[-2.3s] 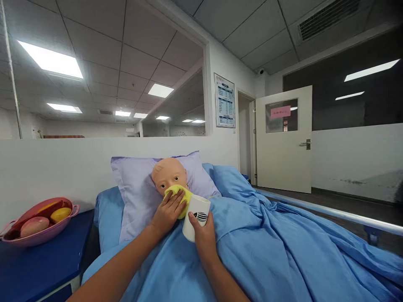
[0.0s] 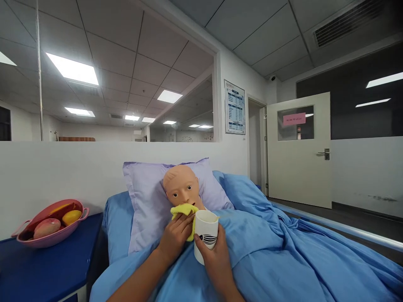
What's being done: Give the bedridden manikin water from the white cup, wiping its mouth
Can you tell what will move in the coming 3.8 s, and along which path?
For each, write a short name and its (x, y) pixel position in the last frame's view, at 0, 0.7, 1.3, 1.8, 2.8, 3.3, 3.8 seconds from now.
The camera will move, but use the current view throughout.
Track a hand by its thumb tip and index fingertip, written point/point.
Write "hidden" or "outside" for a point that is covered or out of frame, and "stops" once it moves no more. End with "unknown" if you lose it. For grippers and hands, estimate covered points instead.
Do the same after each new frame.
yellow cloth: (186, 214) (191, 204) (199, 197) (188, 206) (188, 209) (126, 240) (16, 284)
white cup with black pattern: (206, 236) (207, 236) (207, 236) (208, 236) (208, 235) (147, 244) (93, 251)
left hand: (192, 230)/(197, 219) (192, 216)/(198, 209) (197, 205)/(201, 197) (192, 219)/(197, 212) (193, 223)/(197, 217) (111, 244)/(123, 226) (6, 284)/(15, 269)

